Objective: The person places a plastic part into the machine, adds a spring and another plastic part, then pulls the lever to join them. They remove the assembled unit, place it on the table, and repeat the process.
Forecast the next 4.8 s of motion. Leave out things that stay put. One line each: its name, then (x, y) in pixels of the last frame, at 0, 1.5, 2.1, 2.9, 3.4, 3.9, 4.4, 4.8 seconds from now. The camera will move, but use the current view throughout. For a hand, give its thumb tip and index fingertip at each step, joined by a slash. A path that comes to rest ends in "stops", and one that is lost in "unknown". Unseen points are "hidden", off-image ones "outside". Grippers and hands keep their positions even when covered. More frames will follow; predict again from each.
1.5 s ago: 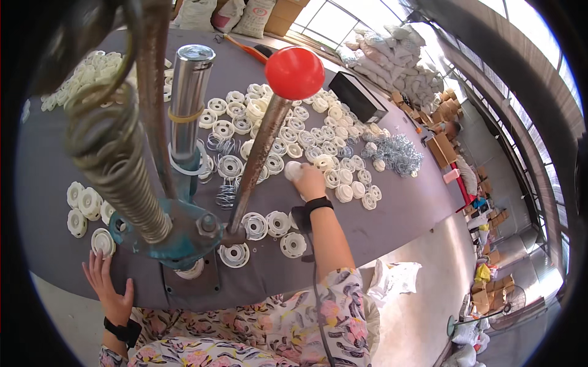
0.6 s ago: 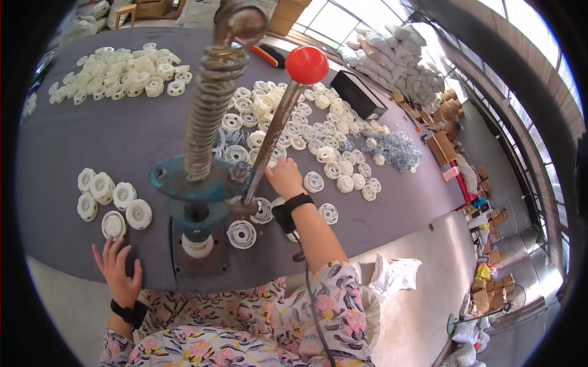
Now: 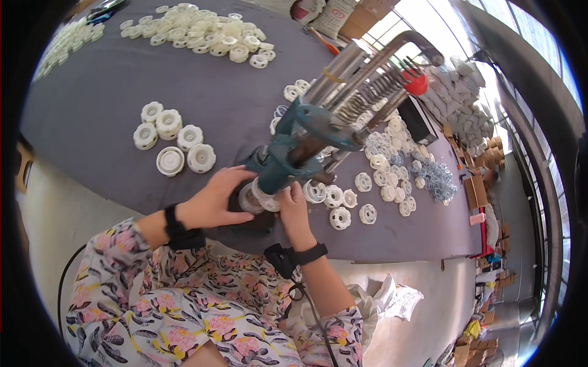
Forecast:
metal press lever with red knob: (379, 117) (379, 117) (390, 117) (315, 224) (315, 224) (319, 228) (318, 224) (320, 233)
left hand: (248, 214)/(254, 178) (264, 216)/(262, 180) (267, 215)/(264, 176) (271, 214)/(268, 178) (268, 214)/(271, 176) (269, 215)/(267, 179) stops
right hand: (282, 183)/(277, 185) (367, 188)/(378, 168) (418, 58)/(407, 56) (287, 252)/(282, 252) (285, 252)/(279, 251) (286, 264)/(279, 261) (284, 236)/(277, 235) (308, 272)/(326, 242)

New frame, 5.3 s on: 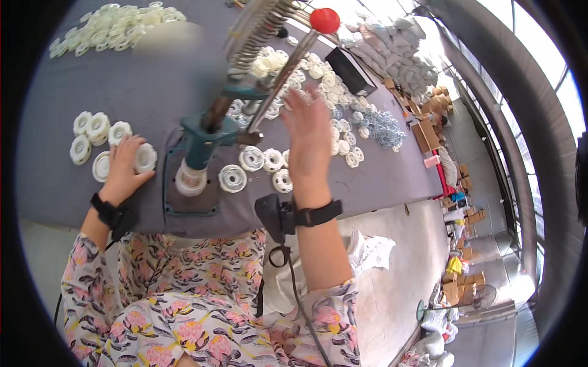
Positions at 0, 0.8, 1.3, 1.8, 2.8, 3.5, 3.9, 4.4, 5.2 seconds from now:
metal press lever with red knob: (287, 72) (287, 72) (287, 72) (287, 72) (287, 72) (287, 72) (287, 72) (287, 72) (291, 114)
white plastic wheel assembly: (144, 158) (118, 146) stops
white plastic wheel assembly: hidden hidden (339, 161) (339, 158) (204, 181) (199, 186) (204, 186) (207, 189) (205, 177)
left hand: (144, 175)/(141, 141) (124, 225)/(117, 205) (129, 221)/(126, 208) (129, 222)/(126, 211) (209, 200)/(202, 162) (198, 206)/(201, 163) (207, 206)/(206, 166) (209, 207)/(208, 166) (208, 198)/(205, 161)
right hand: (320, 102)/(308, 86) (329, 164)/(338, 149) (333, 158)/(341, 153) (337, 148)/(344, 154) (209, 191)/(213, 173) (195, 196)/(212, 179) (199, 199)/(214, 180) (233, 193)/(231, 184) (354, 62)/(368, 32)

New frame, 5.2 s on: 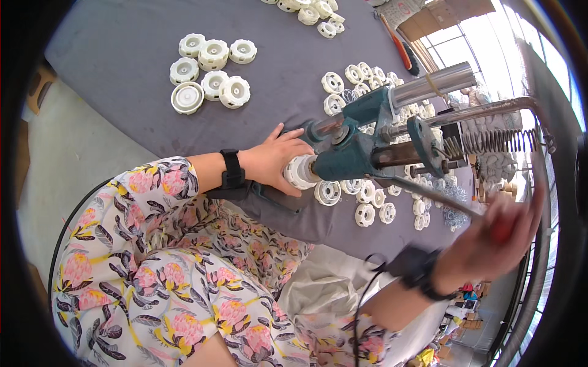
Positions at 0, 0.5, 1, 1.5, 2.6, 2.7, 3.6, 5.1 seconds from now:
metal press lever with red knob: (436, 196) (350, 220) (357, 217) (349, 207) (447, 146) (455, 147) stops
white plastic wheel assembly: (300, 172) (303, 163) (308, 168) (306, 173) (285, 127) (255, 101) (270, 112) (270, 112)
left hand: (294, 196)/(310, 159) (295, 190)/(309, 145) (305, 191)/(316, 156) (303, 195)/(313, 156) (284, 146)/(298, 104) (257, 116)/(265, 83) (211, 159)/(214, 157) (210, 157)/(214, 155)
right hand: (511, 200)/(535, 186) (320, 270)/(342, 244) (326, 231)/(318, 245) (319, 207)/(313, 218) (485, 155)/(459, 129) (457, 163)/(437, 142) (368, 198)/(375, 184) (374, 205)/(392, 200)

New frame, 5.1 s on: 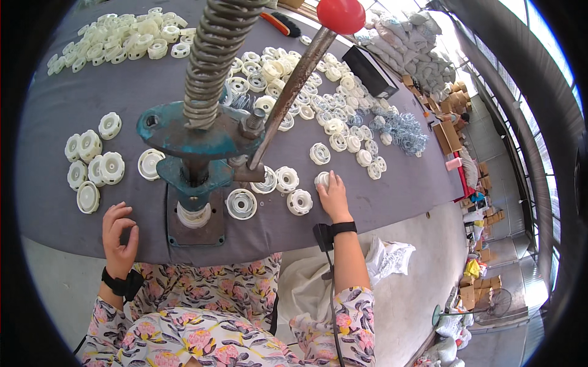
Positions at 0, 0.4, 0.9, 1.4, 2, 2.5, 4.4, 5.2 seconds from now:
metal press lever with red knob: (294, 87) (294, 87) (294, 87) (294, 87) (294, 87) (294, 87) (294, 87) (238, 248)
white plastic wheel assembly: (323, 181) (333, 188) (331, 183) (330, 183) (206, 199) (207, 203) (209, 209) (208, 196)
left hand: (131, 230)/(131, 226) (138, 226)/(133, 220) (144, 226)/(138, 221) (140, 225)/(135, 222) (216, 224)/(202, 173) (210, 227)/(201, 182) (208, 234)/(207, 189) (210, 222)/(209, 178)
right hand: (317, 186)/(333, 170) (336, 183)/(342, 178) (333, 175)/(339, 179) (339, 173)/(347, 172) (220, 182)/(216, 175) (217, 218)/(221, 199) (298, 206)/(306, 181) (270, 313)/(264, 293)

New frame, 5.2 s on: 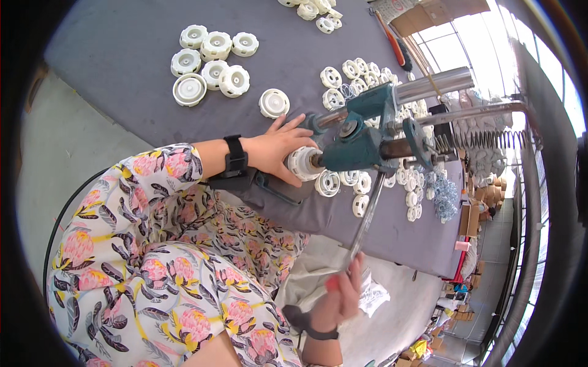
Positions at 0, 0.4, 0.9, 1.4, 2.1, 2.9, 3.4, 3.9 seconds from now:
metal press lever with red knob: (365, 223) (352, 206) (354, 207) (353, 206) (350, 210) (346, 207) (430, 188) (434, 132)
white plastic wheel assembly: (304, 163) (306, 161) (306, 160) (305, 161) (303, 164) (307, 169) (304, 139) (227, 79)
left hand: (293, 186)/(313, 150) (296, 181)/(313, 144) (300, 182)/(313, 146) (299, 182)/(313, 147) (295, 184)/(315, 149) (300, 191)/(317, 152) (303, 164)/(311, 125) (218, 93)/(239, 71)
right hand: (336, 286)/(339, 268) (319, 228)/(314, 224) (315, 229)/(308, 225) (316, 227)/(311, 222) (314, 227)/(308, 223) (314, 210)/(310, 203) (499, 234)/(496, 190) (397, 191)/(397, 183)

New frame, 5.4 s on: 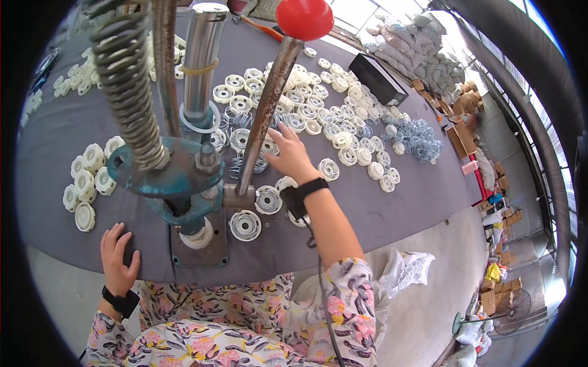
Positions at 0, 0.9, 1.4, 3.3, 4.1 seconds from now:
white plastic disc: (269, 145) (284, 158) stops
large off-white woven sack: (311, 294) (311, 294) (311, 294) (334, 311) (337, 312)
left hand: (132, 255)/(127, 236) (133, 254)/(128, 240) (132, 251)/(127, 237) (92, 226)/(92, 212) (111, 237)/(109, 224)
right hand: (268, 153)/(269, 134) (225, 162)/(217, 135) (249, 172)/(245, 163) (324, 313)/(320, 311) (323, 301)/(329, 299)

